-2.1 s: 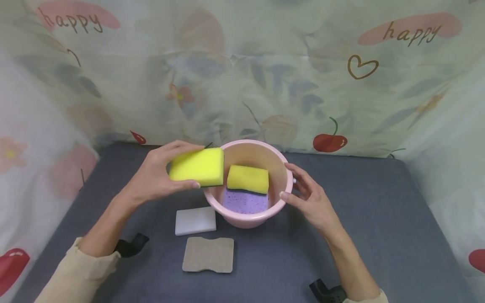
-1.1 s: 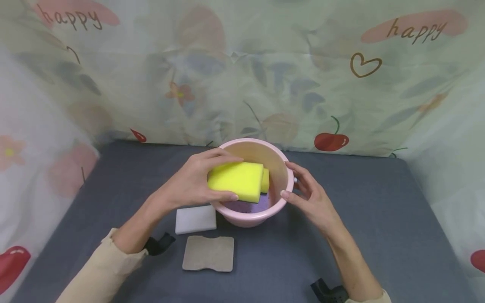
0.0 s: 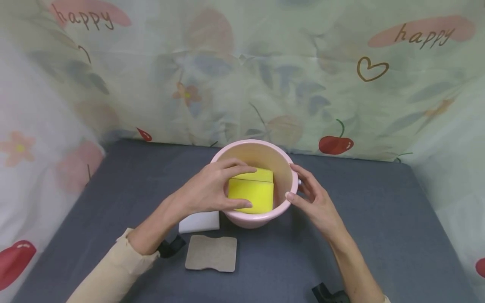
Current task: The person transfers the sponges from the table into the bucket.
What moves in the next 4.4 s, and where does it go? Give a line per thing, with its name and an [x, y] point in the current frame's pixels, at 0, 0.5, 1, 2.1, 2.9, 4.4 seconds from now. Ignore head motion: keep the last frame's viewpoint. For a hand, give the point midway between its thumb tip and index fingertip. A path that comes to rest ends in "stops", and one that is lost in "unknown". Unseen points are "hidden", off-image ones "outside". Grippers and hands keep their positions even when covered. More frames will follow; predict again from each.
white rectangular sponge: [199, 221] [199, 221] [199, 221] [199, 221] [199, 218] [187, 195]
left hand: [253, 188] [241, 186] [220, 181] [197, 203] [203, 215] [192, 192]

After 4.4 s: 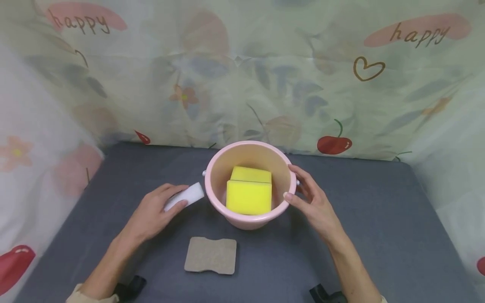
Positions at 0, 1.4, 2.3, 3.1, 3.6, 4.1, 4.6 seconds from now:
white rectangular sponge: [185, 198] [198, 171] [237, 162] [253, 165] [253, 172] stops
left hand: [191, 194] [206, 173] [242, 165] [258, 165] [258, 166] [245, 163] [222, 164]

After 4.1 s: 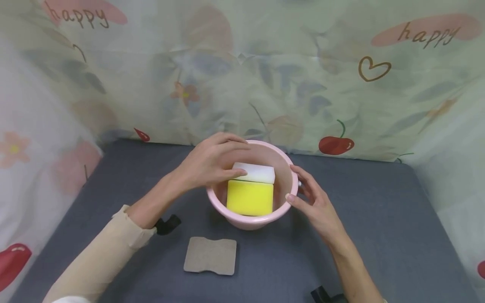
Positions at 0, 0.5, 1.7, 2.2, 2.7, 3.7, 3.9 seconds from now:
left hand: [247, 163] [223, 164] [201, 206] [207, 237] [212, 249] [219, 249] [217, 250]

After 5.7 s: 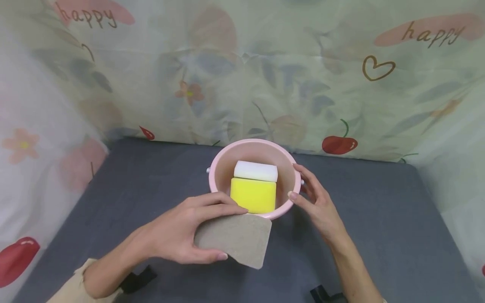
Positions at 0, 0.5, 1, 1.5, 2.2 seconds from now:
gray contoured sponge: [233, 238] [239, 202] [242, 182] [252, 171] [260, 168]
left hand: [238, 230] [241, 199] [244, 181] [255, 169] [262, 167]

